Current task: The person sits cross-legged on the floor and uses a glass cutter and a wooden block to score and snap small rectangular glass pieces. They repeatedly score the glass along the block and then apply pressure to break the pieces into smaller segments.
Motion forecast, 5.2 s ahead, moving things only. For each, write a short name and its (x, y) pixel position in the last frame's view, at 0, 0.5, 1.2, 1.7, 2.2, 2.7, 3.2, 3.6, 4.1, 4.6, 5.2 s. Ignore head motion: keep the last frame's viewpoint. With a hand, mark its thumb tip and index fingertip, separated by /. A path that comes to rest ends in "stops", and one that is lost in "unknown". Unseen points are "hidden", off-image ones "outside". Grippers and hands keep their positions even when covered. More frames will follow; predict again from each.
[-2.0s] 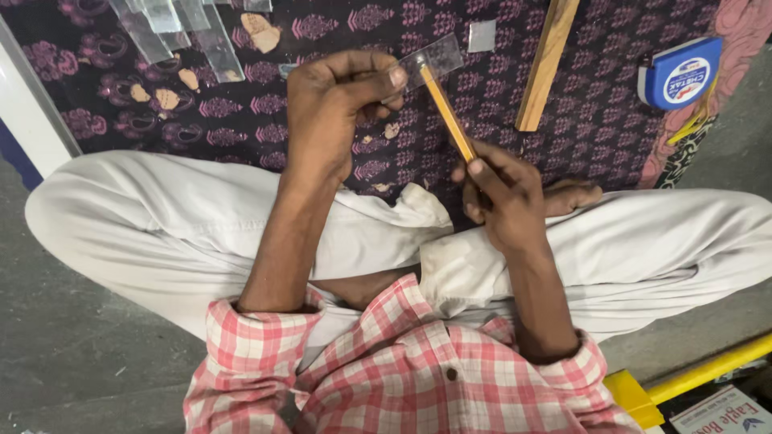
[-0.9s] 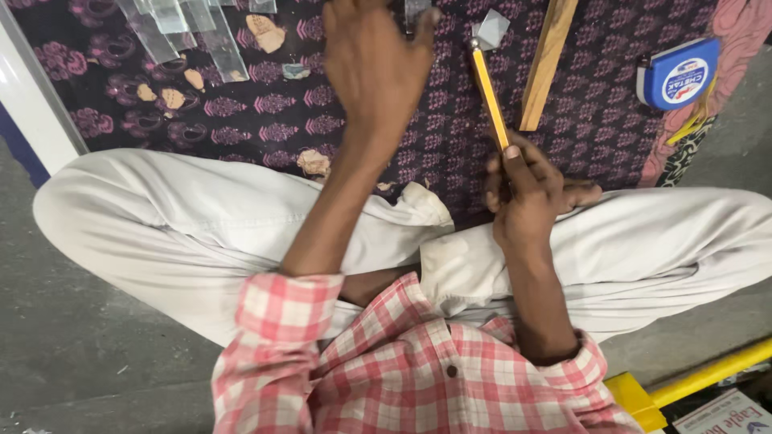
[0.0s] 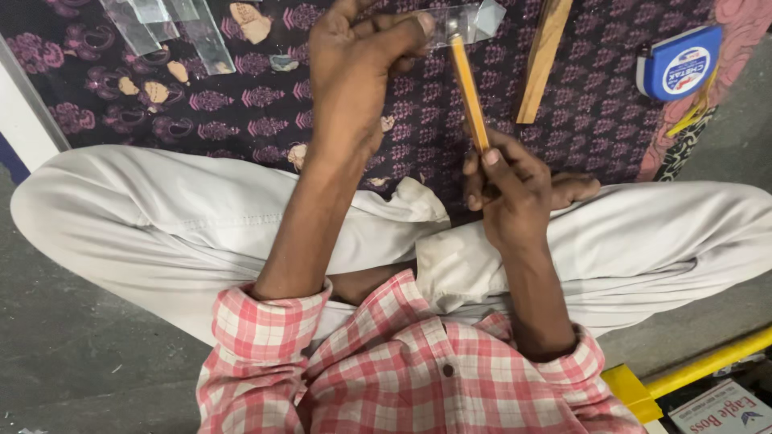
yellow-handled glass cutter: (473, 106) (467, 106) (475, 107) (482, 128) (488, 118) stops
long wooden block: (546, 43) (546, 43) (546, 43) (546, 43) (546, 43) (546, 43) (546, 43) (546, 43) (546, 43) (546, 43) (566, 1)
short clear glass piece: (444, 27) (444, 23) (430, 23) (468, 0) hidden hidden hidden hidden hidden hidden hidden
stack of small glass squares: (485, 22) (485, 22) (485, 22) (485, 22) (471, 0) outside outside outside outside outside hidden
left hand: (424, 21)/(410, 0) (424, 19)/(411, 2) (421, 19)/outside outside outside outside outside outside outside outside outside
right hand: (489, 151)/(469, 129) (485, 148)/(468, 126) (489, 146)/(475, 127) (539, 139)/(548, 124) (504, 32)/outside (493, 25)/outside (511, 8)/outside (537, 11)/outside outside outside outside

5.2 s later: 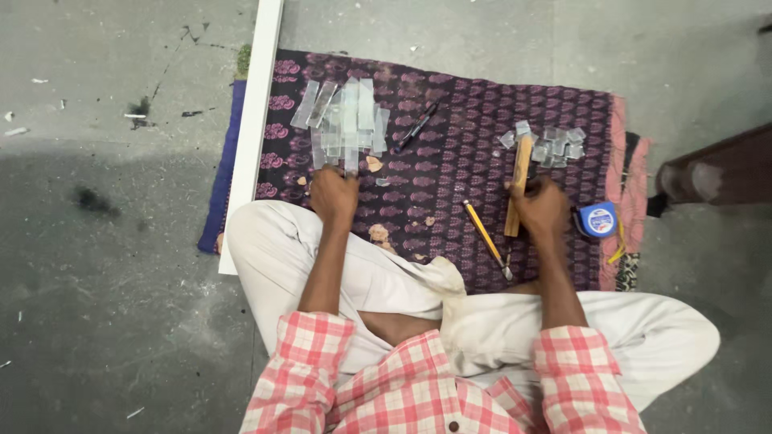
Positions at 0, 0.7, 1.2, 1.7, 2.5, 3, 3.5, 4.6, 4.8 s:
yellow-handled glass cutter: (486, 237) (486, 237) (486, 237) (486, 237) (488, 241) (489, 237) (448, 209) (449, 219) (459, 225)
long wooden block: (517, 186) (493, 198) (432, 191) (408, 202) (395, 213) (379, 209) (382, 190) (402, 164) (404, 168)
left hand: (351, 174)/(339, 175) (409, 173)/(394, 159) (413, 192)/(411, 170) (416, 199)/(405, 169) (415, 215)/(391, 177) (414, 216)/(387, 178) (419, 214)/(404, 201) (423, 213)/(401, 173) (425, 215)/(401, 172)
right hand: (508, 184)/(529, 188) (479, 196)/(491, 199) (432, 206)/(441, 198) (425, 222)/(434, 214) (477, 249)/(485, 245) (466, 237)/(464, 235) (425, 211)/(427, 201) (433, 209)/(427, 194) (443, 221)/(435, 203)

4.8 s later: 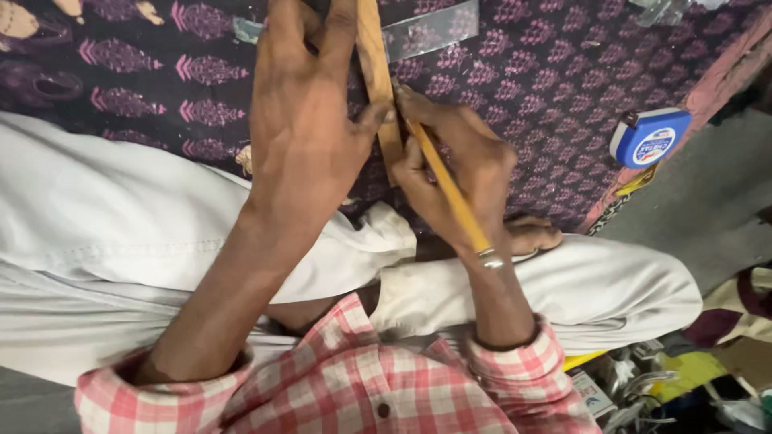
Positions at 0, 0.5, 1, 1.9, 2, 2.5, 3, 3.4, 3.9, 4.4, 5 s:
yellow-handled glass cutter: (448, 184) (474, 162) (430, 153) (439, 144) (451, 150) (476, 147) (495, 128) (465, 143) (462, 167) (463, 162) (537, 184)
long wooden block: (378, 78) (371, 75) (387, 67) (388, 71) (388, 71) (397, 62) (399, 65) (402, 51) stops
left hand: (379, 105)/outside (370, 120)/outside (373, 113)/(359, 5) (372, 90)/(361, 24) (381, 89)/(361, 29) (384, 92)/(370, 21) (384, 104)/(371, 18) (386, 87)/(384, 3) (395, 88)/outside (399, 102)/outside (400, 100)/outside
right hand: (414, 140)/(412, 101) (435, 110)/(430, 71) (385, 106)/(408, 106) (395, 106)/(405, 95) (408, 103)/(415, 83) (432, 82)/(441, 57) (443, 60)/(453, 43) (425, 68)/(435, 43) (418, 100)/(434, 76) (435, 94)/(458, 68) (475, 83)/(473, 75)

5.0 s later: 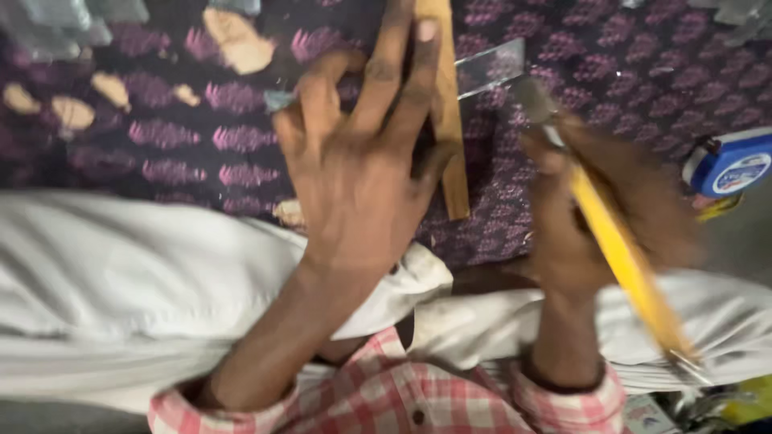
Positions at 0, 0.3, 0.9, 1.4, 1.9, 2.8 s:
yellow-handled glass cutter: (607, 231) (504, 194) (502, 164) (496, 159) (538, 179) (566, 185)
long wooden block: (445, 94) (454, 85) (470, 88) (469, 86) (464, 101) (470, 105)
left hand: (443, 138)/(419, 37) (450, 149)/(431, 32) (458, 131)/(438, 23) (475, 141)/(439, 34) (464, 141)/(443, 36) (472, 135)/(448, 44)
right hand: (535, 125)/(532, 109) (465, 162)/(492, 148) (477, 147)/(502, 136) (476, 141)/(493, 129) (479, 163)/(519, 119) (499, 116)/(514, 93)

